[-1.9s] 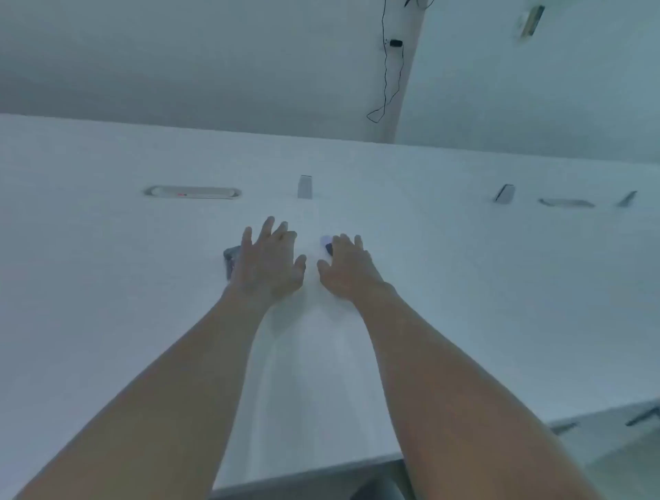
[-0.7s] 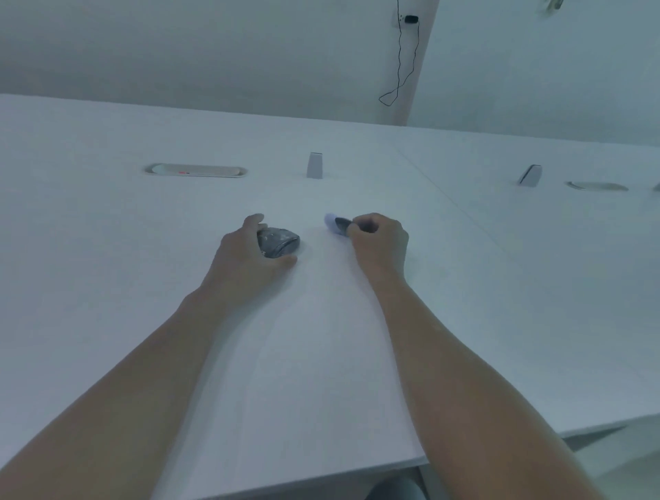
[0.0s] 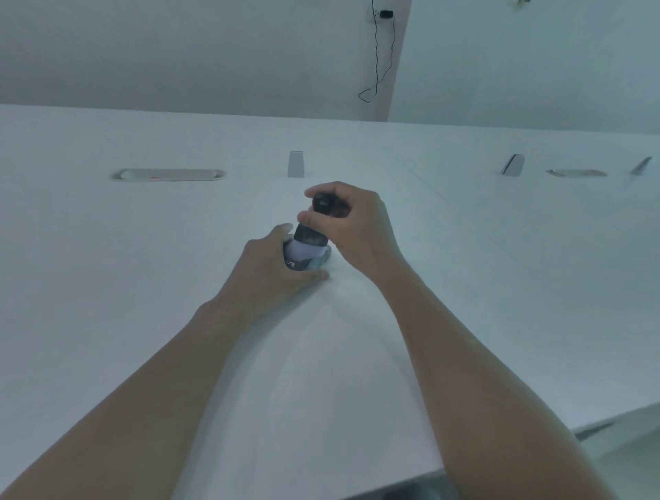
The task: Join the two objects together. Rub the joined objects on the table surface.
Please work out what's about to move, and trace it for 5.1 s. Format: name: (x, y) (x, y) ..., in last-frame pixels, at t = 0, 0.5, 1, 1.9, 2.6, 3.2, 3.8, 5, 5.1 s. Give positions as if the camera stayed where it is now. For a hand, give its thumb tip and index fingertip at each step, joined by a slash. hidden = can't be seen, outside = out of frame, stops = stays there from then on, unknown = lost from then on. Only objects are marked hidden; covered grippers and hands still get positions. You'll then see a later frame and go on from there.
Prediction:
black computer mouse: (306, 261) (354, 257) (349, 255) (357, 259) (355, 261) (354, 263) (355, 270) (356, 261) (355, 258)
black-handled brush with lilac bristles: (315, 228) (376, 219) (380, 231) (368, 219) (360, 219) (357, 225) (346, 239) (372, 224) (388, 226)
left hand: (328, 273)/(301, 236) (371, 271)/(340, 224) (366, 266)/(338, 227) (353, 277)/(356, 243) (351, 280)/(353, 253) (352, 281)/(349, 244) (350, 278)/(348, 235) (356, 281)/(358, 245) (356, 282)/(357, 245)
right hand: (303, 215)/(309, 196) (379, 201)/(379, 198) (376, 209)/(377, 210) (370, 196)/(371, 197) (357, 201)/(360, 203) (352, 203)/(355, 205) (342, 216)/(342, 216) (369, 205)/(368, 207) (385, 204)/(384, 208)

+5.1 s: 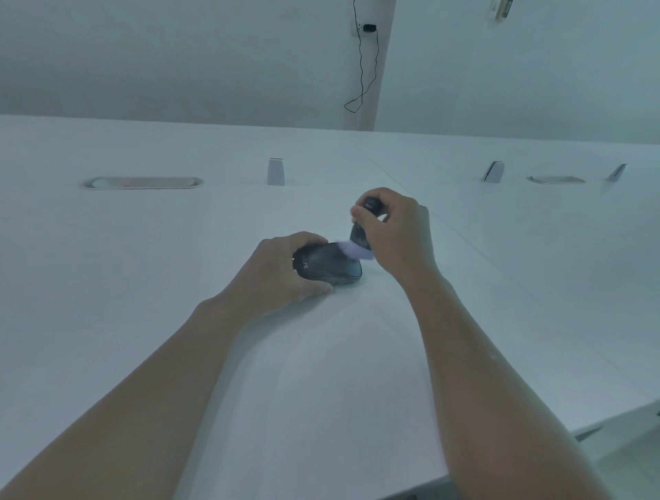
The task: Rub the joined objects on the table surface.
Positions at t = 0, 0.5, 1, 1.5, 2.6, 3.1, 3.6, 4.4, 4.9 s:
black computer mouse: (327, 264) (325, 264) (310, 268) (301, 265) (315, 264) (313, 270) (314, 267) (305, 278) (318, 265)
black-handled brush with lilac bristles: (362, 231) (365, 225) (332, 228) (335, 247) (359, 235) (317, 235) (335, 230) (298, 248) (358, 235)
left hand: (330, 289)/(330, 250) (328, 289)/(329, 252) (315, 289)/(312, 256) (312, 289)/(312, 257) (319, 292)/(318, 253) (317, 288)/(309, 262) (317, 291)/(314, 257) (319, 286)/(307, 266) (319, 293)/(318, 252)
right hand: (358, 208)/(357, 212) (365, 204)/(363, 206) (333, 213)/(333, 214) (329, 226)/(325, 227) (355, 213)/(353, 217) (314, 214)/(315, 215) (334, 206)/(334, 208) (290, 224)/(295, 224) (358, 214)/(358, 219)

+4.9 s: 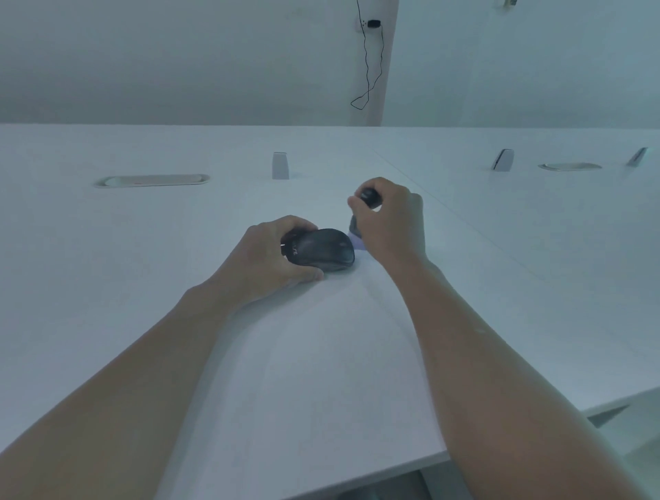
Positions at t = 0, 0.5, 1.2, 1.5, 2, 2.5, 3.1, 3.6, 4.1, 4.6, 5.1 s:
black-handled brush with lilac bristles: (359, 221) (314, 215) (307, 227) (350, 221) (327, 215) (357, 215) (353, 226) (345, 223) (354, 215) (330, 208) (312, 221)
left hand: (320, 278)/(319, 237) (323, 275)/(310, 226) (325, 272)/(316, 233) (325, 276)/(316, 231) (322, 277)/(321, 243) (325, 275)/(318, 239) (323, 276)/(318, 240) (322, 276)/(318, 237) (326, 269)/(319, 224) (321, 262)/(314, 223) (323, 265)/(317, 242)
right hand: (358, 199)/(358, 205) (308, 194)/(313, 197) (300, 203)/(304, 206) (349, 199)/(351, 204) (326, 193)/(329, 196) (359, 188)/(359, 197) (349, 204)/(345, 210) (341, 200)/(337, 205) (352, 191)/(348, 196) (325, 178)/(326, 177) (302, 194)/(306, 196)

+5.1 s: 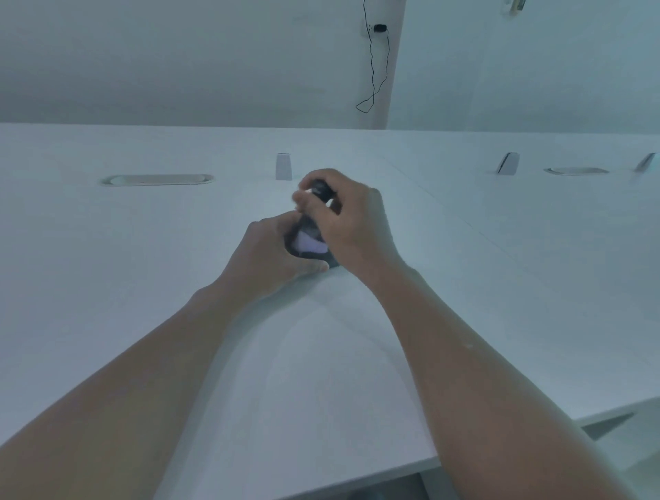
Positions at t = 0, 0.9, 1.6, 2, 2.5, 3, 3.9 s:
black computer mouse: (312, 255) (314, 252) (322, 250) (319, 246) (322, 247) (322, 254) (322, 244)
black-handled brush with lilac bristles: (312, 221) (319, 210) (327, 213) (328, 210) (341, 211) (325, 224) (355, 208)
left hand: (324, 265)/(317, 242) (325, 267)/(319, 249) (327, 257)/(324, 247) (328, 256)/(322, 249) (326, 257)/(322, 245) (324, 256)/(323, 234) (323, 258)/(324, 227)
right hand: (303, 193)/(307, 196) (302, 202)/(304, 180) (318, 198)/(320, 207) (316, 196)/(321, 209) (333, 195)/(336, 209) (317, 204)/(323, 217) (350, 188)/(363, 209)

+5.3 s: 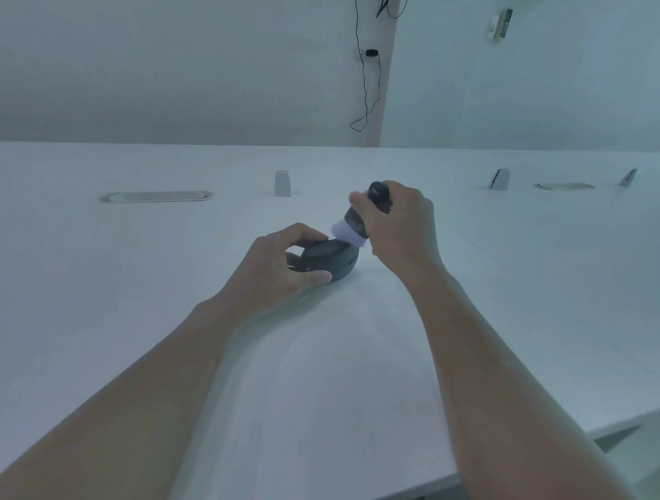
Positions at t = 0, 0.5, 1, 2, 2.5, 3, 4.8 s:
black-handled brush with lilac bristles: (360, 216) (351, 226) (356, 218) (353, 215) (339, 221) (326, 222) (334, 226)
left hand: (327, 277)/(327, 243) (325, 279)/(326, 245) (326, 277)/(326, 244) (327, 264)/(327, 255) (316, 273)/(318, 264) (317, 267)/(315, 262) unknown
right hand: (357, 197)/(376, 221) (345, 207)/(361, 226) (352, 202)/(357, 215) (360, 188)/(365, 212) (331, 204)/(343, 220) (324, 198)/(334, 217) (325, 204)/(335, 218)

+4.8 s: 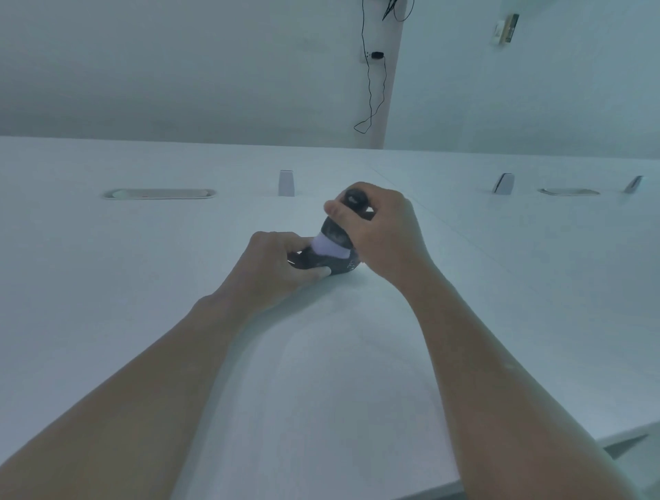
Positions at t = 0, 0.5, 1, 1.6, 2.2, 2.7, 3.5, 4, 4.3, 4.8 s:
black computer mouse: hidden (326, 260) (323, 263) (325, 253) (314, 254) (305, 253) (314, 253) (301, 258) (315, 252) (320, 252)
black-handled brush with lilac bristles: (339, 226) (343, 221) (335, 229) (362, 224) (335, 229) (334, 248) (355, 236) (328, 249) (354, 238) (360, 227)
right hand: (331, 204)/(340, 218) (331, 208)/(340, 216) (327, 211)/(335, 222) (357, 206)/(363, 221) (331, 220)/(333, 224) (328, 235)/(334, 243) (348, 220)/(365, 240) (323, 234)/(346, 250) (354, 228)/(371, 244) (357, 218)/(366, 234)

